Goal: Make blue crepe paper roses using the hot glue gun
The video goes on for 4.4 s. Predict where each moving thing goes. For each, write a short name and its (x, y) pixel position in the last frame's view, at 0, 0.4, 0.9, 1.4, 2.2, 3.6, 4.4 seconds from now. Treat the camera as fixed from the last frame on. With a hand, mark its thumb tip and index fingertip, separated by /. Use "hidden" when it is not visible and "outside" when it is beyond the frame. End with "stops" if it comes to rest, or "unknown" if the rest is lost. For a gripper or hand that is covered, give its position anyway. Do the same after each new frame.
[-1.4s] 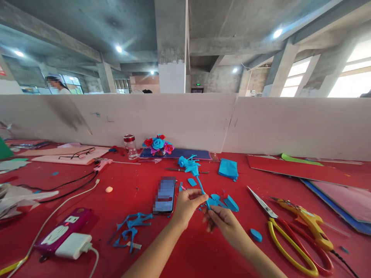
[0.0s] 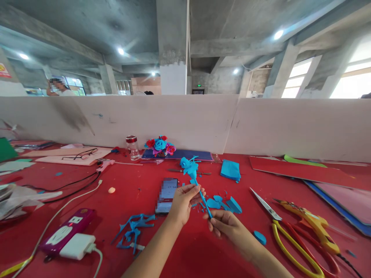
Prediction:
blue crepe paper rose with long wrapped stem: (198, 188) (196, 186) (200, 181) (200, 184) (209, 179) (207, 181) (204, 184)
left hand: (201, 187)/(201, 188) (200, 186)/(198, 188) (204, 187)/(207, 184) (206, 189)/(206, 190) (210, 194)/(213, 191) (215, 201)/(222, 199) (212, 195)/(214, 201)

